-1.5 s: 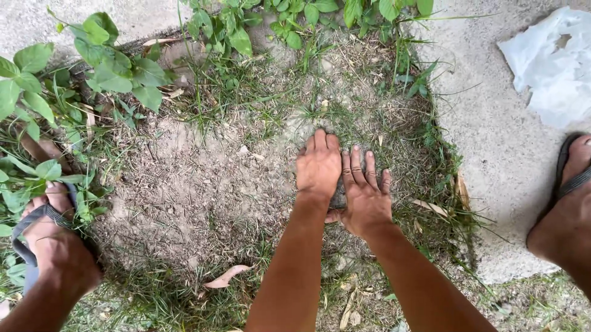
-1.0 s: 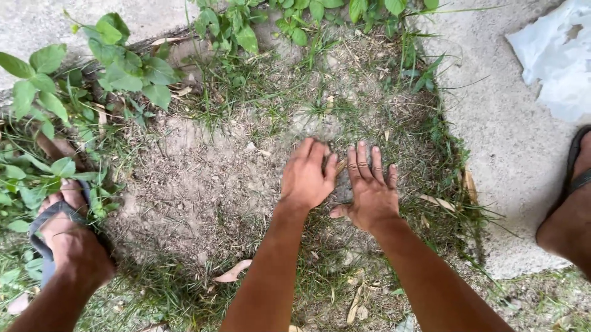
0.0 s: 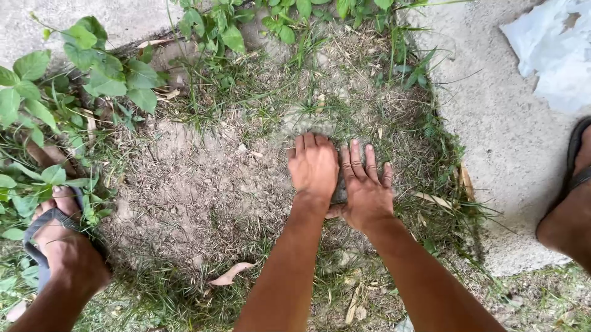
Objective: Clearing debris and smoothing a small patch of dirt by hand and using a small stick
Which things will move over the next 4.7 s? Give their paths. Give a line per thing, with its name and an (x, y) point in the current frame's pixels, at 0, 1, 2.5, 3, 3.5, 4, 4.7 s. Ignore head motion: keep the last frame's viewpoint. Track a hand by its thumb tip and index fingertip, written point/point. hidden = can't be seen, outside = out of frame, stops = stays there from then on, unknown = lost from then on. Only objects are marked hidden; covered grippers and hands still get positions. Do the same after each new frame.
left hand: (327, 143)/(319, 142) (339, 155)/(331, 145) (337, 142)/(332, 132) (334, 142)/(338, 126) (334, 132)/(335, 126) (332, 150)/(332, 132) (323, 186)/(302, 139)

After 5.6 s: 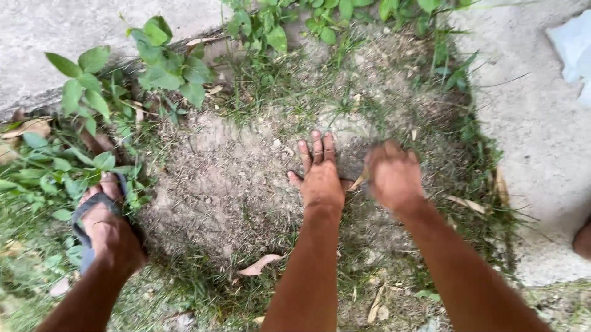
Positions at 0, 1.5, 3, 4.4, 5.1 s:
left hand: (349, 187)/(324, 133) (344, 187)/(322, 140) (329, 259)/(336, 251) (328, 248)/(324, 247) (341, 194)/(339, 188)
right hand: (368, 174)/(367, 165) (350, 182)/(351, 168) (359, 145)/(366, 132) (368, 161)/(365, 148) (363, 167)/(366, 162)

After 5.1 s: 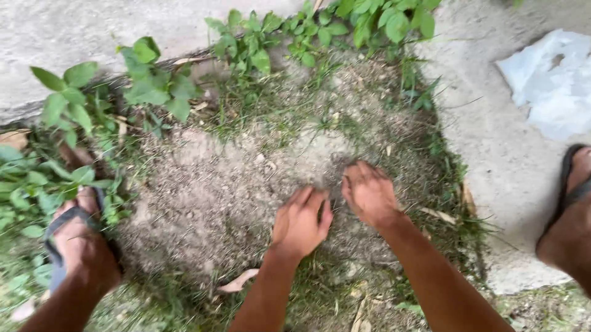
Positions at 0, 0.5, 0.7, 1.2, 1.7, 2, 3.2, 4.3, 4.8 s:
left hand: (324, 205)/(322, 200) (333, 186)/(338, 177) (334, 184)/(335, 177) (337, 207)/(324, 195) (357, 180)/(351, 175) (365, 178)/(361, 169) (362, 174)/(372, 165) (369, 168)/(367, 161) (364, 192)/(363, 175)
right hand: (345, 180)/(347, 175) (316, 269)/(317, 258) (335, 241)/(337, 229) (383, 172)/(381, 163) (374, 165)/(379, 164) (379, 174)/(383, 165) (356, 234)/(356, 221) (374, 225)/(373, 215) (387, 188)/(392, 184)

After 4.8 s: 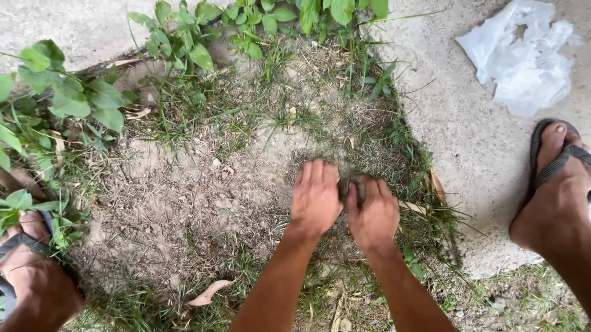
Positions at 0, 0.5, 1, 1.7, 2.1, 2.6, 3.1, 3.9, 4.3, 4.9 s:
left hand: (331, 192)/(328, 174) (314, 267)/(314, 268) (335, 181)/(341, 167) (334, 165)/(335, 157) (340, 186)/(333, 182) (339, 257)/(338, 248) (344, 171)/(345, 166) (339, 172)/(339, 160) (340, 292)/(335, 294) (362, 197)/(358, 183)
right hand: (353, 187)/(359, 181) (359, 174)/(364, 177) (358, 174)/(364, 177) (324, 240)/(331, 226) (361, 175)/(366, 174) (358, 170)/(363, 175) (339, 222)/(342, 221) (371, 195)/(373, 198) (378, 172)/(387, 172) (377, 166)/(387, 164)

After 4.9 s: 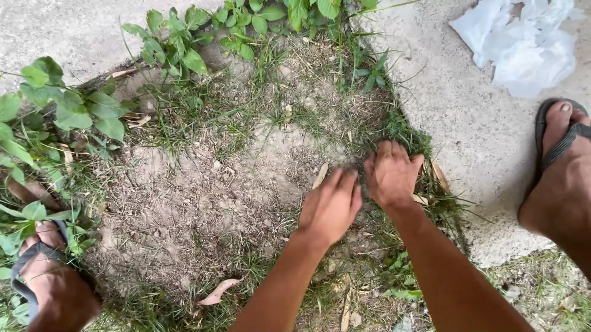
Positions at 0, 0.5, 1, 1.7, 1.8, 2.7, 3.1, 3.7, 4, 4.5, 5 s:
small flat pale stick: (320, 176) (320, 176) (320, 176) (320, 176) (320, 176) (320, 176) (300, 187) (282, 196) (287, 198) stops
left hand: (356, 187)/(352, 173) (343, 157)/(349, 147) (341, 155)/(350, 152) (339, 153)/(347, 154) (342, 153)/(349, 151) (337, 152)/(342, 142) (330, 161)/(338, 150) (297, 225)/(298, 227) (297, 305)/(287, 306) (308, 251)/(299, 250) (317, 187)/(314, 179)
right hand: (373, 156)/(383, 154) (377, 159)/(385, 156) (382, 156)/(387, 153) (393, 164)/(387, 165) (377, 183)/(376, 181) (331, 232)/(334, 217) (333, 228)/(336, 219) (353, 166)/(357, 160) (344, 148)/(354, 139) (353, 144)/(360, 145) (353, 141)/(355, 137)

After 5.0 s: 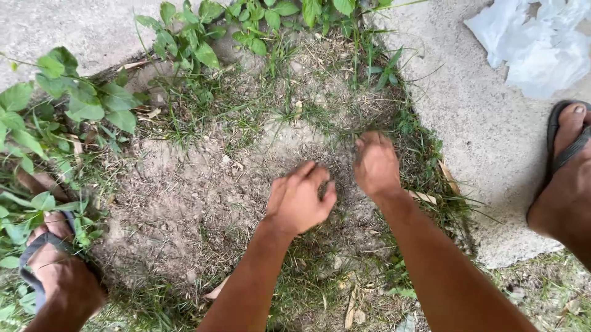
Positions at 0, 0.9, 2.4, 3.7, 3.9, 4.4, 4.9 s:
left hand: (327, 189)/(322, 182) (325, 138)/(330, 130) (330, 158)/(329, 144) (282, 239)/(216, 204) stops
right hand: (363, 143)/(364, 140) (322, 234)/(325, 218) (332, 217)/(348, 181) (333, 215)/(352, 180) (334, 212)/(353, 179) (333, 212)/(353, 178) (338, 167)/(345, 149)

